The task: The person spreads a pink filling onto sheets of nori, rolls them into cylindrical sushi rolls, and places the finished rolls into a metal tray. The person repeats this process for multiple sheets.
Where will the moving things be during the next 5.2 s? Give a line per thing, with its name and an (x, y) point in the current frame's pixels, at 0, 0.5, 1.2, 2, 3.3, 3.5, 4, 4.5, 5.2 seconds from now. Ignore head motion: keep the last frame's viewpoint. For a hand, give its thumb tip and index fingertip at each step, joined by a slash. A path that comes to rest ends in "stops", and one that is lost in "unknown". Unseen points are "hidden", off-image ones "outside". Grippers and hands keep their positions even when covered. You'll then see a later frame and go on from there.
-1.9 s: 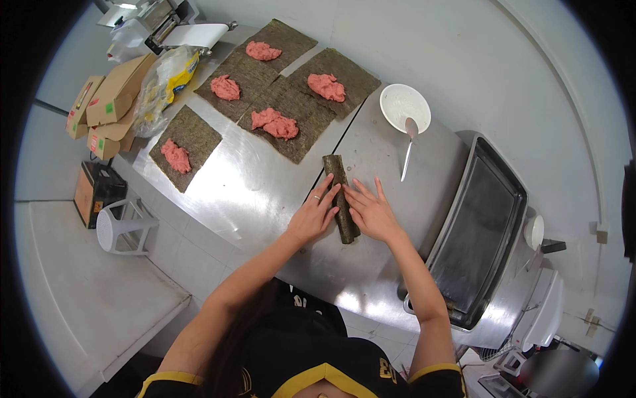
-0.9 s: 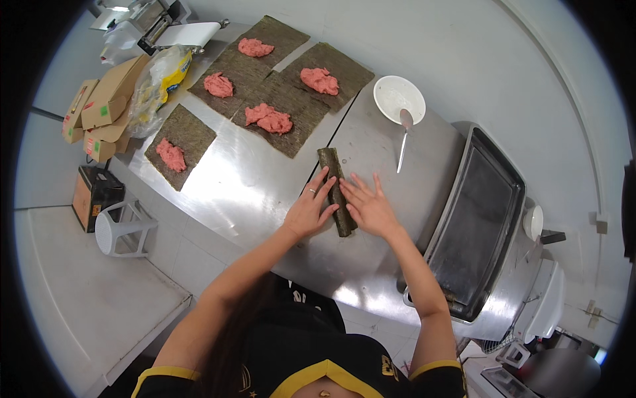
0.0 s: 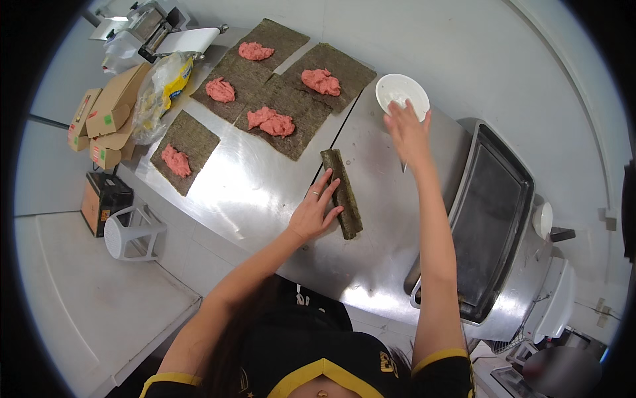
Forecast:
nori roll: (342, 193) (340, 194) (342, 192) (341, 193) (340, 200) (345, 219) (345, 218) (344, 217) (342, 214)
left hand: (342, 208)/(338, 179) (340, 208)/(337, 178) (342, 208)/(338, 179) (341, 208)/(338, 179) (325, 205)/(336, 184) (327, 227)/(339, 208) (322, 224)/(328, 211) (320, 221)/(329, 205) (317, 217)/(325, 205)
right hand: (383, 124)/(389, 110) (370, 257)/(361, 234) (394, 159)/(403, 139) (359, 243)/(354, 221) (339, 213)/(343, 192) (339, 232)/(338, 215) (349, 229)/(350, 221) (348, 231)/(345, 218) (343, 223)/(343, 212)

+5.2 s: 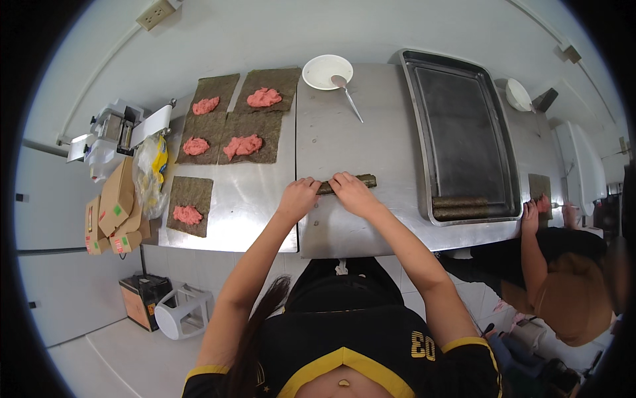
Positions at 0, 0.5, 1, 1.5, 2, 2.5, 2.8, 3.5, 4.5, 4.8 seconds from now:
left hand: (317, 199)/(317, 186) (316, 199)/(316, 185) (306, 201)/(307, 187) (307, 199)/(309, 188) (308, 199)/(310, 186) (322, 195)/(323, 182) (312, 195)/(314, 176) (313, 195)/(313, 183) (348, 197)/(350, 180) (356, 195)/(357, 180)
right hand: (340, 192)/(335, 183) (352, 188)/(349, 183) (356, 188)/(349, 183) (368, 192)/(364, 180) (356, 194)/(347, 181) (358, 187)/(349, 178) (367, 186)/(361, 174) (376, 180)/(370, 159) (367, 127)/(372, 115) (351, 107)/(349, 104)

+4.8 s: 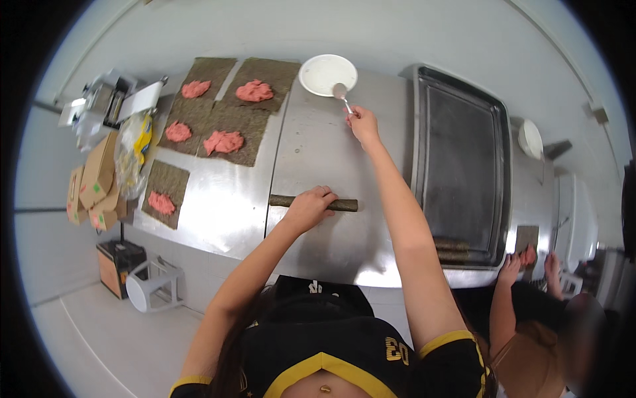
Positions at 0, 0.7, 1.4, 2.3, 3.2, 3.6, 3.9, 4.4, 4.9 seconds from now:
nori roll: (313, 203) (312, 201) (312, 202) (313, 200) (333, 195) stops
metal spoon: (348, 106) (386, 212) (389, 212) (391, 182) (250, 185) (250, 187) stops
left hand: (332, 215)/(335, 199) (343, 213)/(344, 198) (344, 211)/(345, 199) (343, 213)/(345, 191) (333, 196)/(332, 191) stops
right hand: (347, 117)/(346, 112) (387, 218)/(385, 215) (390, 217)/(388, 215) (408, 181)/(398, 177) (263, 159)/(265, 166) (263, 165)/(264, 172) (260, 171)/(260, 172) (267, 167)/(267, 178) (262, 171)/(262, 179)

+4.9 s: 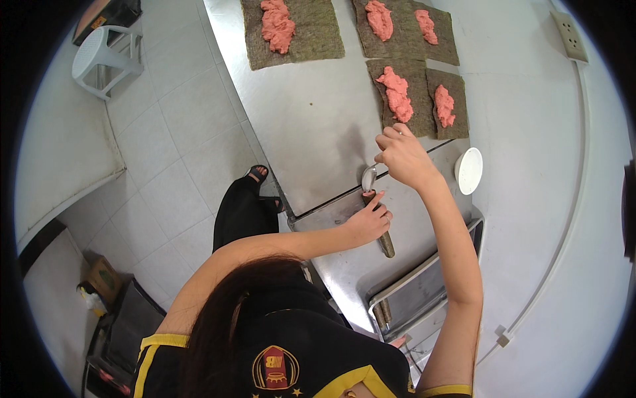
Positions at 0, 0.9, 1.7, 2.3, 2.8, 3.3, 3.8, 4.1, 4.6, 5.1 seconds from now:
nori roll: (379, 224) (377, 222) (377, 223) (375, 219) (369, 217) (366, 212) (367, 215) (387, 270) (388, 290) (382, 283)
metal spoon: (376, 166) (407, 176) (389, 187) (412, 152) (421, 158) stops
left hand: (382, 228)/(381, 225) (363, 233)/(379, 228) (370, 232)/(387, 226) (345, 211)/(370, 202) (353, 198)/(368, 193) (352, 202)/(371, 196) (353, 205)/(366, 198) (379, 262)/(388, 256) (384, 286)/(390, 279) (378, 278)/(382, 270)
right hand: (390, 160)/(379, 161) (407, 186)/(400, 177) (392, 176)/(394, 176) (412, 163)/(412, 155) (360, 222)/(375, 213) (365, 235)/(378, 229) (369, 238)/(376, 231) (388, 291)/(394, 284) (387, 306)/(393, 298) (383, 298)/(388, 289)

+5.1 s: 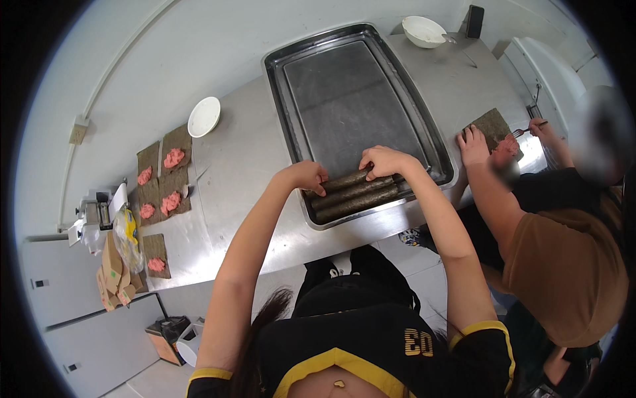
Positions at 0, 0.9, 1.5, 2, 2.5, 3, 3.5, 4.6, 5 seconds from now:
left hand: (321, 195)/(323, 184) (312, 194)/(324, 179) (318, 193)/(334, 177) (315, 183)/(332, 171) (320, 188)/(322, 184) (319, 203)/(314, 201) (317, 203)/(315, 202) (317, 203)/(313, 201) (320, 200)/(316, 188)
right hand: (370, 179)/(361, 168) (368, 171)/(360, 166) (373, 169)/(365, 167) (372, 165)/(363, 160) (370, 165)/(364, 160) (395, 170)/(394, 165) (398, 177)/(400, 175) (397, 176)/(400, 173) (374, 165)/(374, 155)

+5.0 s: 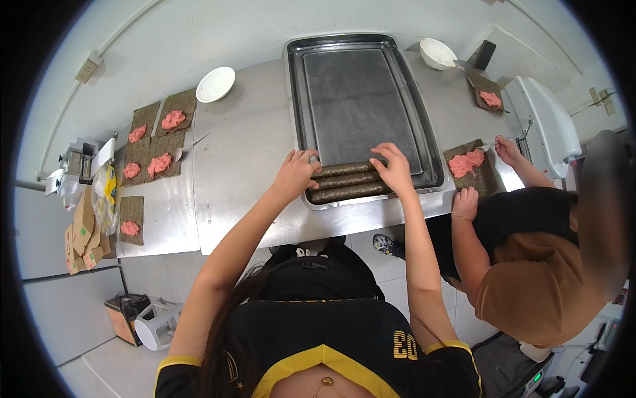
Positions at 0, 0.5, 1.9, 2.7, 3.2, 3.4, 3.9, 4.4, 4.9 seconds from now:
metal spoon: (191, 146) (191, 146) (191, 146) (191, 146) (191, 146) (191, 146) (192, 154) (228, 206) (249, 209)
nori sheet with pink filling: (164, 156) (164, 156) (164, 156) (164, 156) (164, 156) (164, 156) (168, 156) (169, 184) (169, 185)
left hand: (315, 184)/(314, 172) (309, 186)/(317, 166) (302, 153)/(314, 145) (191, 222)/(190, 209) (173, 191)/(175, 188) (174, 176)/(178, 176) (170, 173)/(171, 173) (148, 199)/(154, 187) (144, 204)/(155, 191)
right hand: (373, 160)/(374, 152) (347, 166)/(344, 158) (381, 153)/(382, 156) (346, 165)/(344, 161) (265, 162)/(262, 153) (223, 155)/(217, 144) (205, 151)/(203, 147) (241, 210)/(242, 207) (262, 213)/(263, 210)

